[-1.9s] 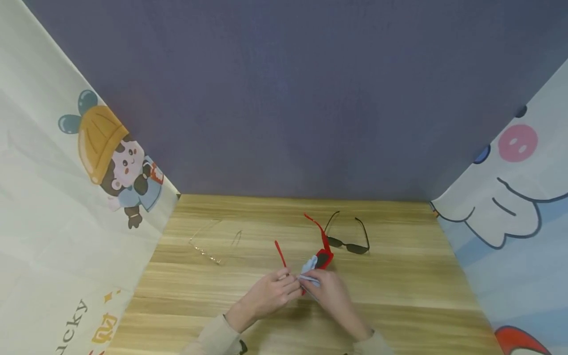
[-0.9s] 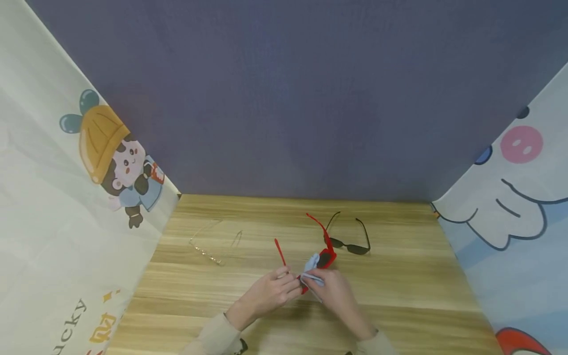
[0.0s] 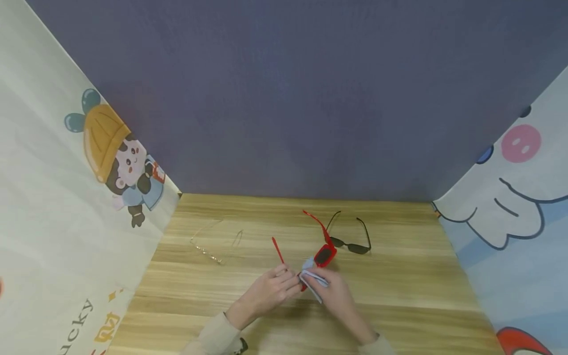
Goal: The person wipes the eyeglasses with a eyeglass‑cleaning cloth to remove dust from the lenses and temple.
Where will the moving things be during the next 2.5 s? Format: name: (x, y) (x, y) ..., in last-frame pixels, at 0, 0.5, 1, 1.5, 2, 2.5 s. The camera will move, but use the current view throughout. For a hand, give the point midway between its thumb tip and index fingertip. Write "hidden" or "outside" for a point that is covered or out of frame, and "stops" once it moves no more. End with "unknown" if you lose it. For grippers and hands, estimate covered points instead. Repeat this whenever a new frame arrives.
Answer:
light blue cleaning cloth: (311, 276) (327, 262) (328, 262) (333, 258) (328, 264) (327, 260)
right hand: (306, 278) (322, 266) (325, 269) (330, 264) (324, 269) (324, 264)

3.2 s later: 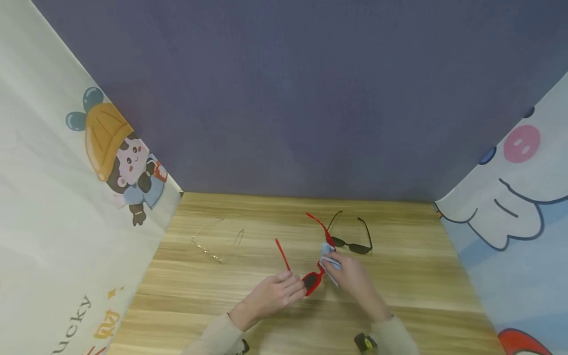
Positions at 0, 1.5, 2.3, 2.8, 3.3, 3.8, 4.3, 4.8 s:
red-framed sunglasses: (320, 273) (321, 275) (321, 271) (315, 260) (310, 254) (305, 247) (302, 247) (300, 255)
light blue cleaning cloth: (329, 260) (330, 262) (330, 259) (331, 256) (332, 262) (332, 264) (323, 268) (313, 273)
left hand: (303, 292) (304, 292) (307, 289) (308, 282) (306, 265) (304, 255) stops
right hand: (326, 264) (327, 265) (327, 262) (329, 260) (329, 262) (330, 264) (319, 267) (305, 272)

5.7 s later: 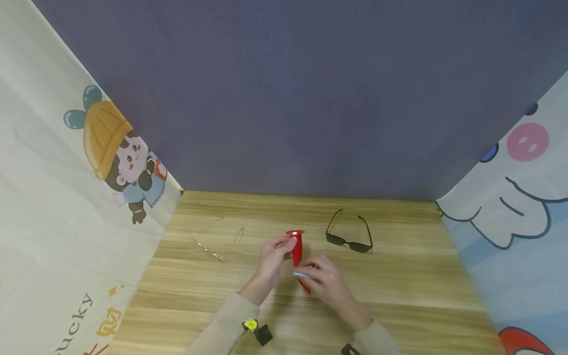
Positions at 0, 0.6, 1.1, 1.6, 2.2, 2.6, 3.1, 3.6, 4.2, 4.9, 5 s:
light blue cleaning cloth: (304, 275) (305, 274) (308, 261) (305, 286) (307, 264) (309, 267) (307, 288) (308, 273) (300, 272) (302, 290) (306, 292)
right hand: (298, 277) (298, 275) (301, 261) (298, 291) (299, 265) (302, 267) (299, 290) (302, 270) (304, 261) (308, 284) (310, 285)

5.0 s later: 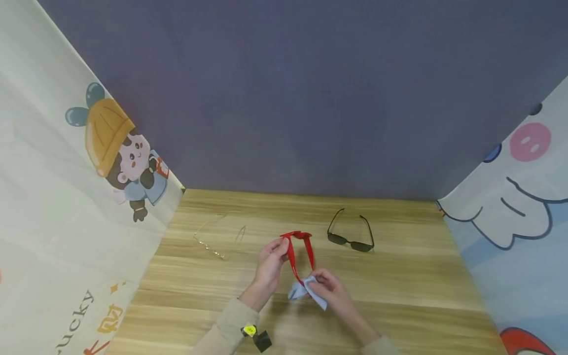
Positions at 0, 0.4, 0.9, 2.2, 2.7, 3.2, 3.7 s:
light blue cleaning cloth: (307, 291) (304, 287) (300, 273) (297, 273) (302, 291) (301, 289) (302, 274)
right hand: (312, 284) (307, 280) (302, 265) (299, 266) (305, 283) (302, 282) (304, 268)

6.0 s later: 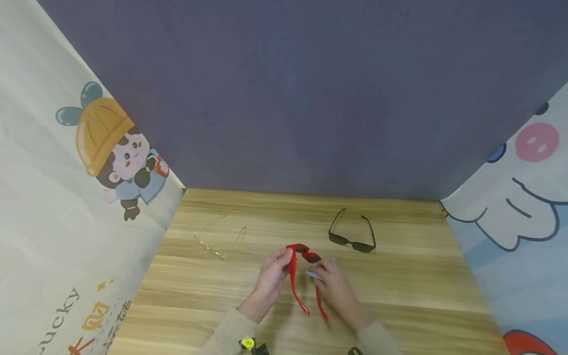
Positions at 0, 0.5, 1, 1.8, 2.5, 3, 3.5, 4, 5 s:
red-framed sunglasses: (303, 256) (300, 253) (295, 266) (291, 264) (291, 267) (290, 266) (291, 265) (296, 263) (295, 260)
light blue cleaning cloth: (315, 273) (313, 286) (311, 275) (305, 293) (308, 277) (303, 304) (307, 279) (319, 269) (326, 278)
left hand: (298, 253) (295, 250) (288, 263) (284, 263) (285, 264) (285, 265) (284, 263) (286, 265) (279, 257)
right hand: (313, 277) (311, 298) (308, 281) (301, 305) (306, 283) (301, 317) (303, 289) (313, 273) (328, 271)

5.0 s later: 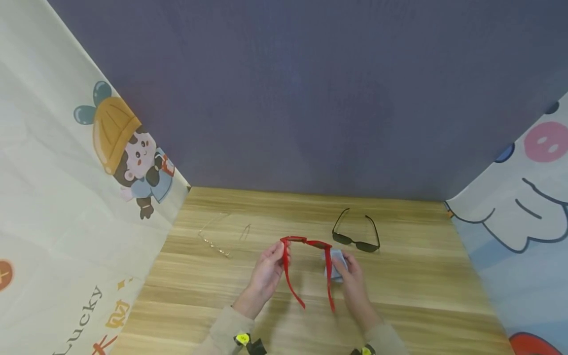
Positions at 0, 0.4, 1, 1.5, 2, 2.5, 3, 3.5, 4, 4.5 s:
light blue cleaning cloth: (335, 265) (332, 277) (335, 267) (331, 270) (327, 275) (330, 260) (318, 274) (323, 272) (333, 261) (335, 270)
right hand: (337, 258) (335, 273) (338, 259) (334, 261) (330, 267) (335, 251) (321, 268) (326, 263) (340, 253) (341, 261)

